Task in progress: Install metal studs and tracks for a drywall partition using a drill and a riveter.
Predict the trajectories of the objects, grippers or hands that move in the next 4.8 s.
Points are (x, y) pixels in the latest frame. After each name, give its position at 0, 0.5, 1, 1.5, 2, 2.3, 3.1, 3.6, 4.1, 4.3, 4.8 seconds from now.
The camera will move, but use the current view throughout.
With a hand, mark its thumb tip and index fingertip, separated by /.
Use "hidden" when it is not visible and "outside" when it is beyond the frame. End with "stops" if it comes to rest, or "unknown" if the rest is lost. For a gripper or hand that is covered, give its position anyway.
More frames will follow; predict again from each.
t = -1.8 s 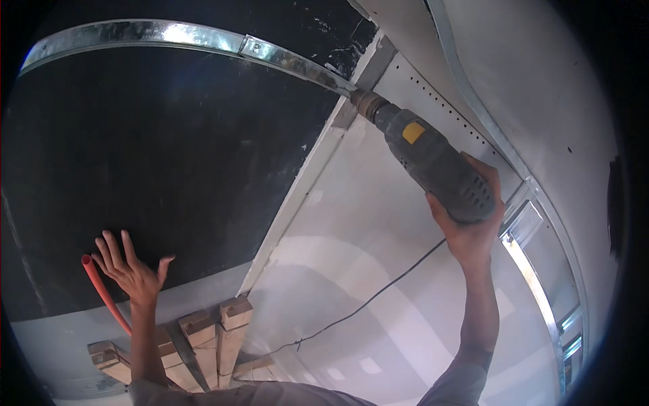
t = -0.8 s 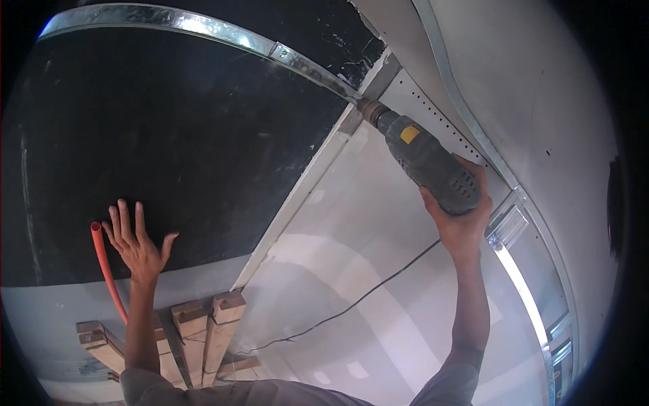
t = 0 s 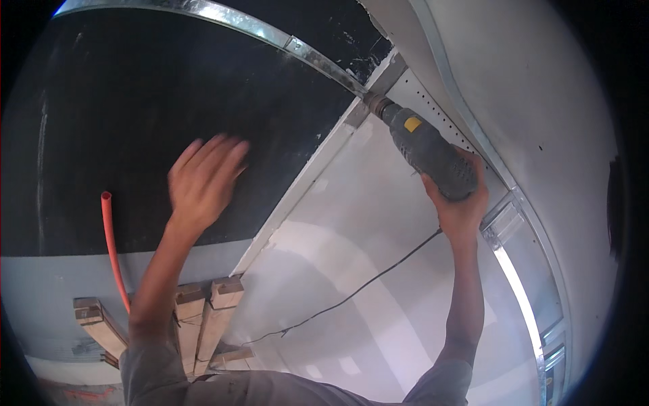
left hand: (234, 164)/(240, 139) (335, 89)/(341, 83) (336, 88)/(340, 83) (334, 88)/(342, 80) stops

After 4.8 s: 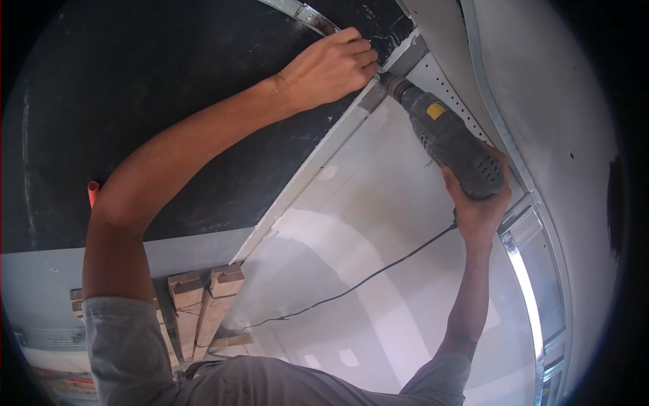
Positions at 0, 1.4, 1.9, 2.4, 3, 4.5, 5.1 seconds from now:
right hand: (448, 169)/(476, 143) (449, 166)/(478, 142) (449, 165)/(477, 140) (450, 164)/(478, 138) (447, 164)/(475, 140) (443, 163)/(466, 157) (450, 166)/(472, 161)

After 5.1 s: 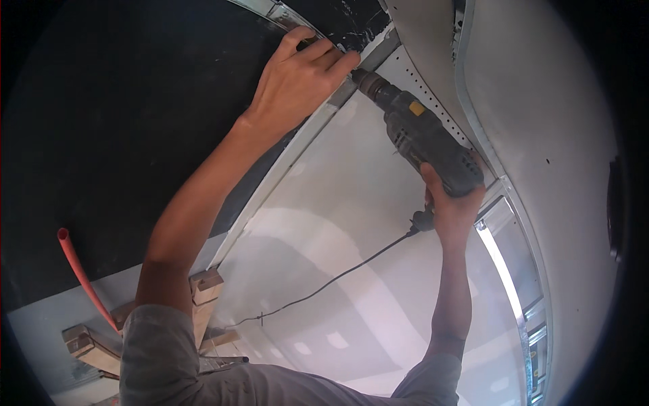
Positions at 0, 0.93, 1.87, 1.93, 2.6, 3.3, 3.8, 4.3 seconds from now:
gray corded electric drill: (422, 133) (420, 127) (418, 127) (420, 127) (415, 125) (414, 123) (421, 203) (348, 285)
left hand: (334, 64)/(346, 60) (336, 61)/(345, 54) (329, 61)/(344, 53) (331, 62)/(345, 55) (325, 57)/(340, 52) (328, 59)/(341, 51) (328, 60)/(340, 52) (318, 85)/(335, 66)
right hand: (425, 164)/(446, 157) (421, 160)/(444, 149) (417, 155)/(442, 137) (418, 156)/(444, 138) (416, 152)/(441, 133) (414, 153)/(436, 143) (426, 235)/(439, 225) (355, 308)/(356, 300)

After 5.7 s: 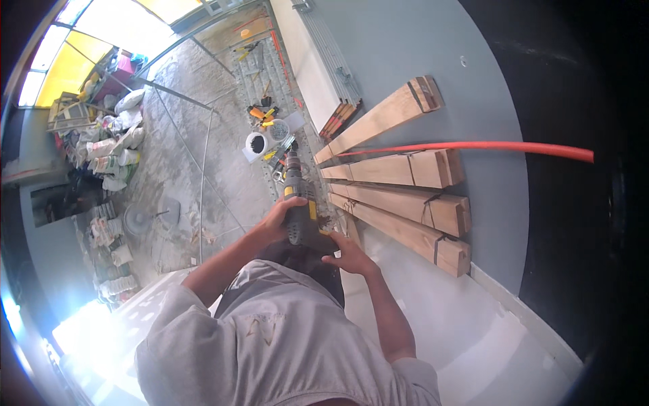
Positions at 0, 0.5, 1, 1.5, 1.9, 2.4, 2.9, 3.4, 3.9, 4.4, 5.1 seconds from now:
gray corded electric drill: (298, 203) (275, 198) (295, 150) (282, 102) (275, 100) (275, 98) stops
left hand: (303, 199)/(309, 201) (283, 198)/(280, 197) (292, 170)/(291, 170) (278, 197)/(283, 201) (274, 210)/(278, 214) (272, 207)/(277, 210) (273, 210)/(276, 213) (272, 199)/(275, 202) (270, 173)/(271, 174) (274, 179)/(275, 182) (274, 178)/(272, 179)
right hand: (320, 259)/(326, 229) (296, 240)/(298, 209) (298, 175)/(313, 156) (287, 118)/(301, 105) (282, 112)/(293, 98) (283, 111)/(292, 93) (278, 105)/(286, 87) (282, 98)/(289, 89) (305, 118)/(309, 115) (283, 135)/(282, 134) (280, 135)/(280, 133)

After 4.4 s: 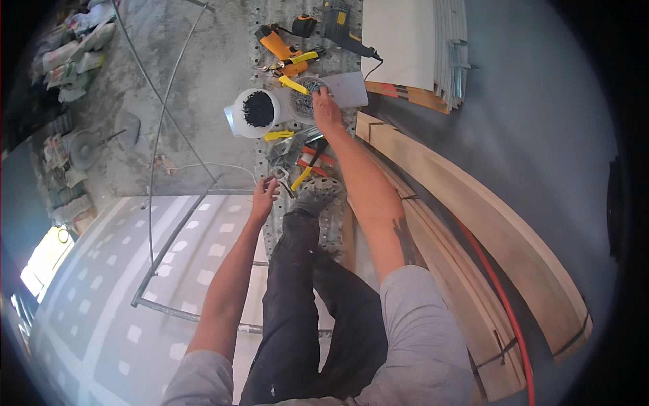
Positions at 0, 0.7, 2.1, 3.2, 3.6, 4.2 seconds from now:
black hand riveter with yellow grips: (311, 163) (311, 163) (306, 154) (378, 290) (380, 372) outside
short galvanized metal channel offcut: (296, 143) (296, 143) (275, 136) (338, 165) hidden hidden
left hand: (273, 180)/(272, 177) (273, 176)/(269, 171) (243, 146)/(244, 145) (351, 254)/(348, 247) (348, 342)/(362, 330) (393, 403)/(408, 388)
right hand: (313, 103)/(313, 99) (310, 102)/(310, 98) (291, 160)/(296, 161) (368, 316)/(356, 313) (351, 375)/(363, 359) outside

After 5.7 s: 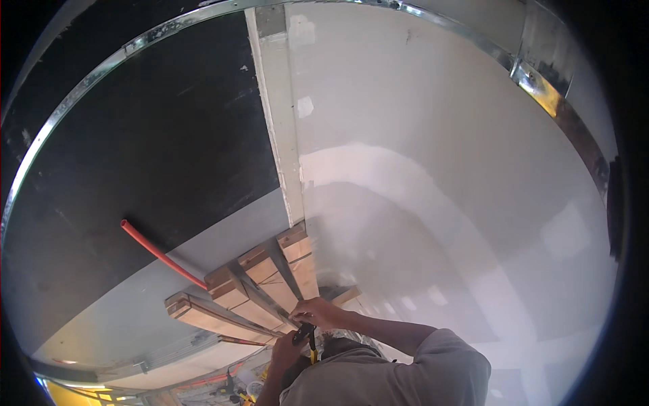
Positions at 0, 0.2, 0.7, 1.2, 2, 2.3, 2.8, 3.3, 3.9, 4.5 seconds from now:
black hand riveter with yellow grips: (305, 335) (309, 331) (305, 316) (309, 319) (292, 42) (278, 28) (281, 26) (276, 27) (278, 20) (283, 27)
small silver blind rivet: hidden hidden (313, 296) hidden hidden (239, 4) (239, 5) (236, 6) hidden hidden
left hand: (309, 340)/(301, 335) (311, 336)/(302, 331) (305, 322)/(298, 315) (308, 326)/(302, 316) (271, 80)/(294, 101) (265, 61)/(289, 79) (271, 63)/(295, 81) (269, 63)/(294, 78) (275, 67)/(301, 91) (275, 72)/(301, 80)
right hand: (297, 319)/(292, 315) (301, 315)/(298, 311) (302, 301)/(300, 298) (315, 308)/(312, 299) (307, 83)/(313, 74) (285, 45)/(290, 47) (288, 47)/(292, 51) (282, 47)/(287, 46) (267, 27)/(279, 36) (248, 43)/(273, 64)

